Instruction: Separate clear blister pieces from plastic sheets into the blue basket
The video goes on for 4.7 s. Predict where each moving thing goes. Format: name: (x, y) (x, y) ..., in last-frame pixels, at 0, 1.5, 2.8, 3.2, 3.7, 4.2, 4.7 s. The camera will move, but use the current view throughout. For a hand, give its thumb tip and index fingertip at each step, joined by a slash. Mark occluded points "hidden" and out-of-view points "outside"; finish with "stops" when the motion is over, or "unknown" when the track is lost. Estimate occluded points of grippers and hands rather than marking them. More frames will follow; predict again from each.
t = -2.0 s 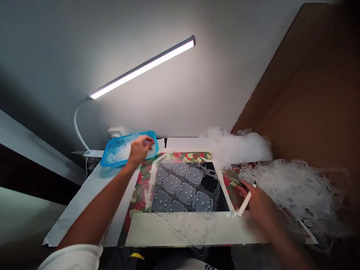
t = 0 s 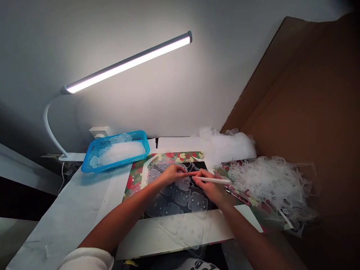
white stick tool: (213, 180) (185, 176) (194, 166) (210, 158) (174, 168) (171, 170) (202, 156)
clear plastic blister sheet: (180, 195) (169, 196) (177, 197) (178, 196) (165, 196) (164, 194) (171, 192)
bunch of clear blister pieces: hidden hidden (173, 180) (171, 178) (141, 200) hidden hidden
left hand: (188, 172)/(187, 176) (165, 184)/(172, 179) (173, 178)/(173, 180) (172, 176)/(173, 176) (149, 175)/(153, 169) (152, 180)/(160, 171) (151, 181)/(161, 175)
right hand: (195, 177)/(198, 182) (176, 176)/(176, 179) (179, 169)/(184, 173) (195, 157)/(198, 162) (164, 169)/(167, 172) (163, 170)/(164, 174) (186, 154)/(189, 159)

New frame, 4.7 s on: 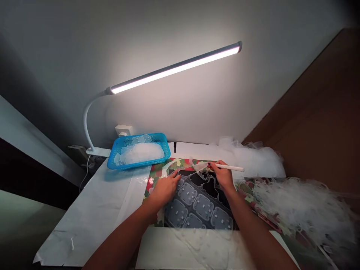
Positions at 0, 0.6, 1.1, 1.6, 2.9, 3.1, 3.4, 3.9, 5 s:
white stick tool: (228, 167) (210, 171) (196, 172) (198, 161) (208, 170) (219, 171) (232, 200) hidden (243, 180)
clear plastic blister sheet: (197, 202) (200, 208) (201, 209) (199, 206) (206, 206) (207, 202) (212, 207) (212, 207) (215, 203)
bunch of clear blister pieces: hidden (184, 186) (181, 190) (175, 181) (187, 191) (187, 190) (186, 188) (180, 195) hidden
left hand: (171, 186)/(180, 180) (187, 182)/(185, 189) (186, 180)/(180, 190) (181, 172)/(181, 177) (192, 198)/(186, 186) (193, 195)/(185, 186) (194, 192)/(186, 185) (190, 173)/(191, 182) (194, 181)/(196, 170)
right hand: (210, 162)/(213, 168) (192, 173)/(196, 178) (186, 175)/(188, 179) (194, 162)/(196, 164) (195, 168)/(198, 173) (206, 166)/(209, 171) (206, 192)/(209, 198) unknown

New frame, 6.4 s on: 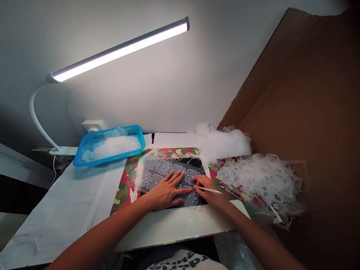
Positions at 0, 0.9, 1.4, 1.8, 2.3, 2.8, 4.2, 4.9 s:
white stick tool: (208, 190) (224, 185) (218, 163) (211, 163) (237, 173) (230, 201) (233, 201) (232, 210)
clear plastic blister sheet: (169, 178) (178, 184) (174, 178) (170, 176) (173, 177) (173, 174) stops
small thread snips: (229, 190) (229, 190) (229, 190) (229, 190) (229, 190) (229, 190) (227, 187) (217, 179)
bunch of clear blister pieces: hidden (196, 172) (193, 174) (193, 174) (190, 165) (193, 169) (195, 175) (192, 172)
left hand: (181, 201)/(192, 189) (198, 158)/(196, 174) (195, 173)/(193, 175) (193, 171)/(190, 176) (193, 165)/(188, 161) (198, 173)/(194, 165) (201, 174)/(195, 173) (198, 172)/(196, 175)
right hand: (194, 186)/(193, 190) (204, 177)/(205, 181) (202, 166)/(205, 170) (199, 164)/(202, 168) (215, 165)/(216, 170) (205, 183)/(206, 188) (238, 192)/(229, 185) (220, 183)/(215, 173)

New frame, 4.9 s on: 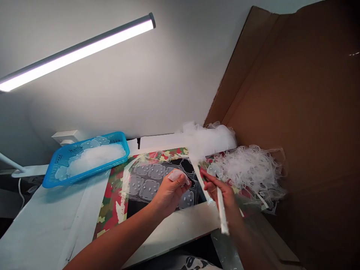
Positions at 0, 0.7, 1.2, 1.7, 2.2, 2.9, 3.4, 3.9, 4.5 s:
white stick tool: (222, 209) (202, 218) (200, 217) (208, 207) (226, 191) (234, 196) (185, 181) (183, 184) hidden
clear plastic blister sheet: (155, 183) (155, 183) (155, 183) (155, 183) (155, 183) (155, 183) (158, 191) (153, 187) (159, 190)
small thread snips: (206, 178) (191, 181) (190, 181) (201, 177) (222, 180) (222, 183) (223, 186) stops
bunch of clear blister pieces: (178, 176) (177, 178) (177, 178) (180, 179) (183, 179) (93, 150) hidden hidden hidden
left hand: (185, 176)/(183, 178) (186, 179)/(182, 179) (186, 179)/(182, 180) (187, 179)/(184, 182) (190, 178)/(189, 172) (114, 148)/(111, 145) (164, 207)/(168, 189) (163, 205)/(170, 189) (164, 191)/(168, 182)
right hand: (208, 183)/(203, 173) (194, 189)/(190, 175) (194, 188)/(190, 175) (202, 181)/(198, 172) (224, 180)/(223, 176) (218, 172)/(211, 168) (172, 184)/(173, 187) (171, 184)/(172, 188) unknown

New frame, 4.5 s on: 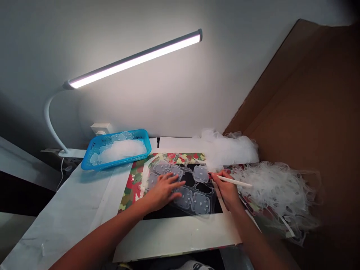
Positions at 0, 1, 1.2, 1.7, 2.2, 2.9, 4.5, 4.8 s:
white stick tool: hidden (203, 165) (210, 164) (212, 181) (227, 193) (223, 191) (224, 169) (207, 179)
clear plastic blister sheet: (183, 189) (186, 190) (184, 188) (182, 192) (186, 194) (188, 197) (182, 191) (181, 195)
bunch of clear blister pieces: hidden (186, 179) (181, 172) (182, 173) (181, 173) (183, 176) hidden hidden
left hand: (182, 191)/(185, 184) (187, 174)/(183, 177) (179, 166)/(174, 169) (179, 165)/(177, 162) (179, 167)/(176, 164) (180, 167)/(177, 167) (176, 193)/(177, 185) (185, 167)/(179, 174)

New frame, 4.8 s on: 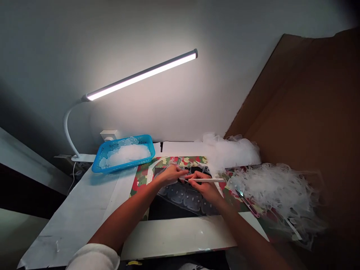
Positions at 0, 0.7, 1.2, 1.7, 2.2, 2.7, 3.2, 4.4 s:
white stick tool: (208, 180) (198, 164) (212, 165) (181, 174) (181, 177) (213, 167) (198, 167) (204, 188)
clear plastic blister sheet: (183, 194) (187, 194) (187, 195) (177, 195) (177, 196) (185, 192) (188, 195) (191, 194)
bunch of clear blister pieces: hidden (183, 178) (177, 173) (170, 180) (163, 187) (156, 194) (169, 187) (173, 184)
left hand: (187, 170)/(182, 177) (184, 176)/(183, 180) (175, 165)/(176, 166) (165, 188)/(169, 178) (164, 188)/(169, 180) (168, 179)/(169, 178) (175, 179)/(175, 181) (176, 173)/(176, 178)
right hand: (192, 178)/(193, 183) (192, 166)/(195, 169) (198, 164)/(200, 168) (172, 176)/(175, 179) (171, 178)/(172, 182) (198, 162)/(200, 168) (183, 172)/(188, 175) (185, 174)/(180, 175)

